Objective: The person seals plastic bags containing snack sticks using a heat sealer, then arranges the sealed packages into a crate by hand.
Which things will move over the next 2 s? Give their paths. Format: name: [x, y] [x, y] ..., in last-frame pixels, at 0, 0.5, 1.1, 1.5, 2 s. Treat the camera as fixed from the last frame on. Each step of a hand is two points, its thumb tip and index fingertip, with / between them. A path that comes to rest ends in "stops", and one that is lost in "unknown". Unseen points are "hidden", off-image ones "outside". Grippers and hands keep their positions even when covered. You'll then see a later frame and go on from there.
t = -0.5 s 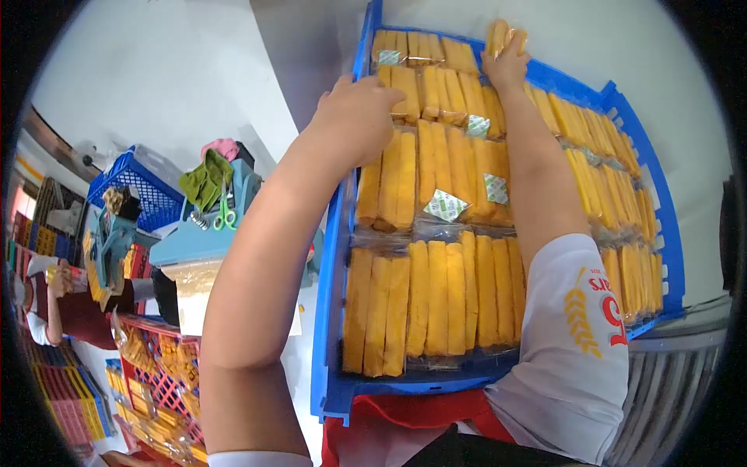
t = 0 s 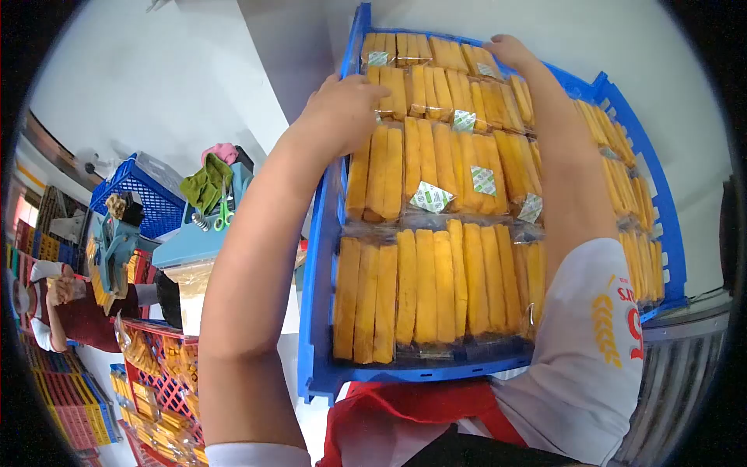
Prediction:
clear bag of yellow snack sticks: hidden [205, 332] [203, 336] outside [619, 79]
left hand: [368, 105]/[379, 91] [258, 259]/[262, 260] [211, 340]/[202, 292] outside/[247, 407] [434, 255]/[419, 175]
right hand: [484, 46]/[494, 42] [529, 214]/[510, 157] outside/[235, 437] outside/[248, 418] [630, 95]/[639, 59]

